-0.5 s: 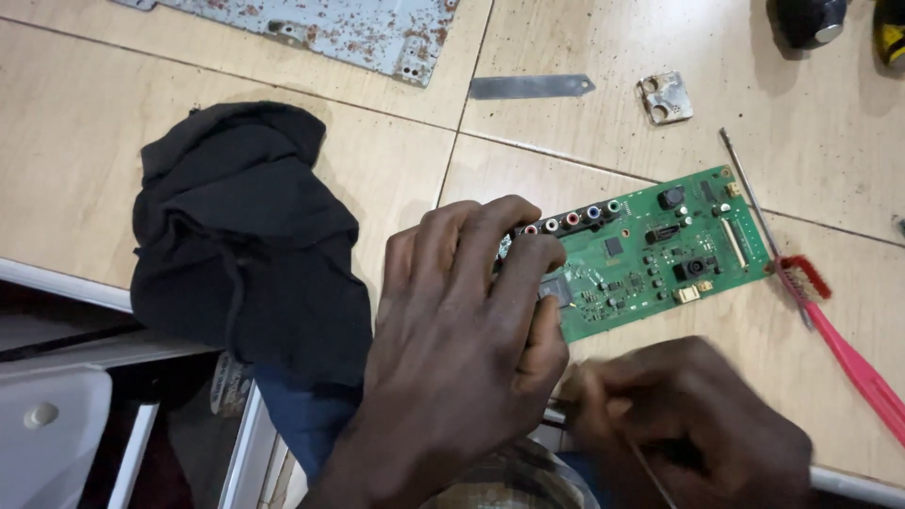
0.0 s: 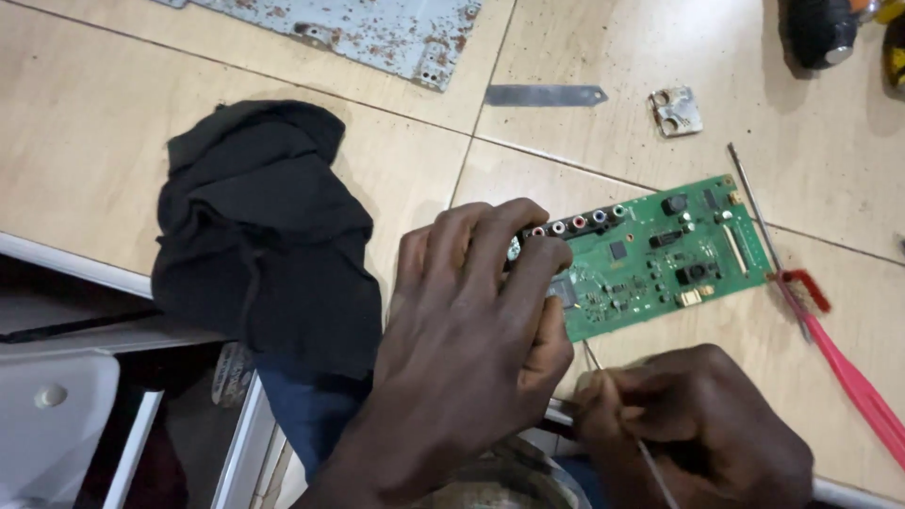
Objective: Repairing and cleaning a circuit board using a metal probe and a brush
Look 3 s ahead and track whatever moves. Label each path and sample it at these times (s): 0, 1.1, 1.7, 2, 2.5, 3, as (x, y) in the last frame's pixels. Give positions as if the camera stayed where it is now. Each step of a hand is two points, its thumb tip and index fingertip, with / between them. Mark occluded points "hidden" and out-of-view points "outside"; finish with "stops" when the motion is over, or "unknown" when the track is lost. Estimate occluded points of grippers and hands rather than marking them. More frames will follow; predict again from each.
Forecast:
green circuit board: (604, 269) (577, 292) (586, 272) (593, 264) stops
thin metal probe: (631, 427) (716, 404) (610, 409) (608, 399) (600, 393) (600, 396)
left hand: (552, 315)/(565, 261) (497, 310)/(533, 261) (547, 354)/(499, 216) (546, 336)/(516, 208) stops
right hand: (575, 385)/(620, 462) (666, 362)/(709, 386) (583, 340)/(575, 372) (580, 347)/(582, 370) (574, 343)/(581, 359) (576, 338)/(578, 359)

